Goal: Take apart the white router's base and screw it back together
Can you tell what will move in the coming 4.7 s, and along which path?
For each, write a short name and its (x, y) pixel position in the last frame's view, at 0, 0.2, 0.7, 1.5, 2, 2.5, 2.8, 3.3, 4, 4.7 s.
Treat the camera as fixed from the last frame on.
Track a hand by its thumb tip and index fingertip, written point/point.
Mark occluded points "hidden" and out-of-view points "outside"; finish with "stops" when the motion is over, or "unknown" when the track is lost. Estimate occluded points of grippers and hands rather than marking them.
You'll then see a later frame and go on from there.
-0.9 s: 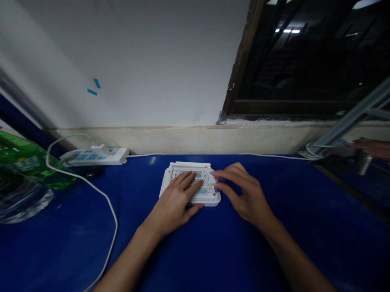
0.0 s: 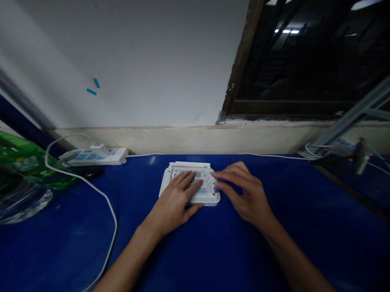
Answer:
small screwdriver with translucent purple handle: (218, 187) (218, 185) (218, 185) (217, 187) (217, 187) (222, 179) (237, 169) (235, 169) (236, 170) (217, 182)
left hand: (201, 205)/(204, 181) (200, 205)/(204, 181) (200, 204)/(204, 181) (200, 204)/(203, 181) (200, 204)/(204, 181) (201, 203)/(207, 189) (207, 205)/(211, 192) (202, 205)/(206, 188) (215, 220)/(212, 187) (207, 219)/(208, 183)
right hand: (218, 182)/(211, 174) (223, 179)/(212, 167) (223, 180)/(211, 167) (218, 182)/(209, 171) (216, 185)/(209, 173) (219, 185)/(222, 163) (232, 172)/(244, 151) (231, 172)/(242, 152) (231, 174)/(240, 153) (215, 187)/(215, 168)

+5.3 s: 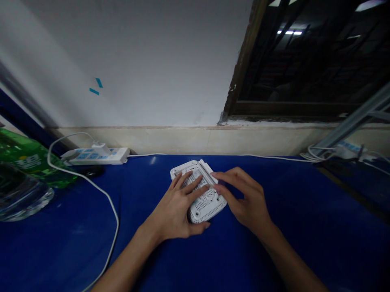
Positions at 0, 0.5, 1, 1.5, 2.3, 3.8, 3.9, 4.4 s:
left hand: (204, 226)/(211, 186) (197, 221)/(212, 186) unknown

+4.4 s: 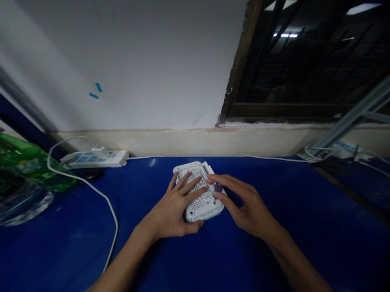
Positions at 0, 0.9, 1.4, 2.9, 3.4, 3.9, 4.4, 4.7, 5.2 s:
white router: (199, 191) (197, 191) (197, 189) (207, 193) (206, 191) (203, 194) (202, 196) (199, 196) (198, 191)
small screwdriver with translucent purple handle: (217, 191) (217, 190) (219, 189) (232, 187) (236, 186) (223, 202) (218, 201) (219, 197) (222, 190)
left hand: (198, 223)/(210, 186) (200, 225)/(210, 186) (207, 218)/(199, 175) (216, 196)/(205, 157) (214, 193)/(204, 156) (208, 189)/(199, 160) (200, 185)/(199, 169) (204, 240)/(209, 190) (200, 224)/(206, 188)
right hand: (216, 194)/(207, 178) (218, 197)/(210, 175) (218, 196)/(213, 175) (230, 191)/(231, 174) (234, 190)/(236, 170) (223, 208)/(216, 196) (218, 206)/(208, 192) (219, 203)/(212, 179) (220, 198)/(218, 179)

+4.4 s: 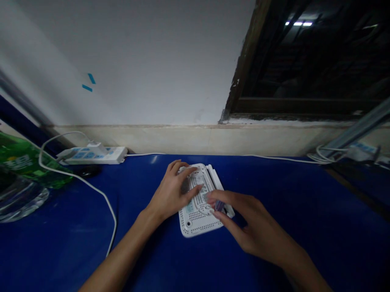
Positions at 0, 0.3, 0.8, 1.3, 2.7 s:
small screwdriver with translucent purple handle: (219, 208) (220, 203) (223, 196) (216, 199) (219, 198)
left hand: (200, 187)/(199, 169) (203, 248)/(209, 193) (199, 229)/(207, 190) (200, 228)/(207, 189) unknown
right hand: (219, 212)/(208, 197) (221, 209)/(213, 183) (221, 203)/(220, 183) (215, 205)/(209, 184) (223, 197)/(209, 181)

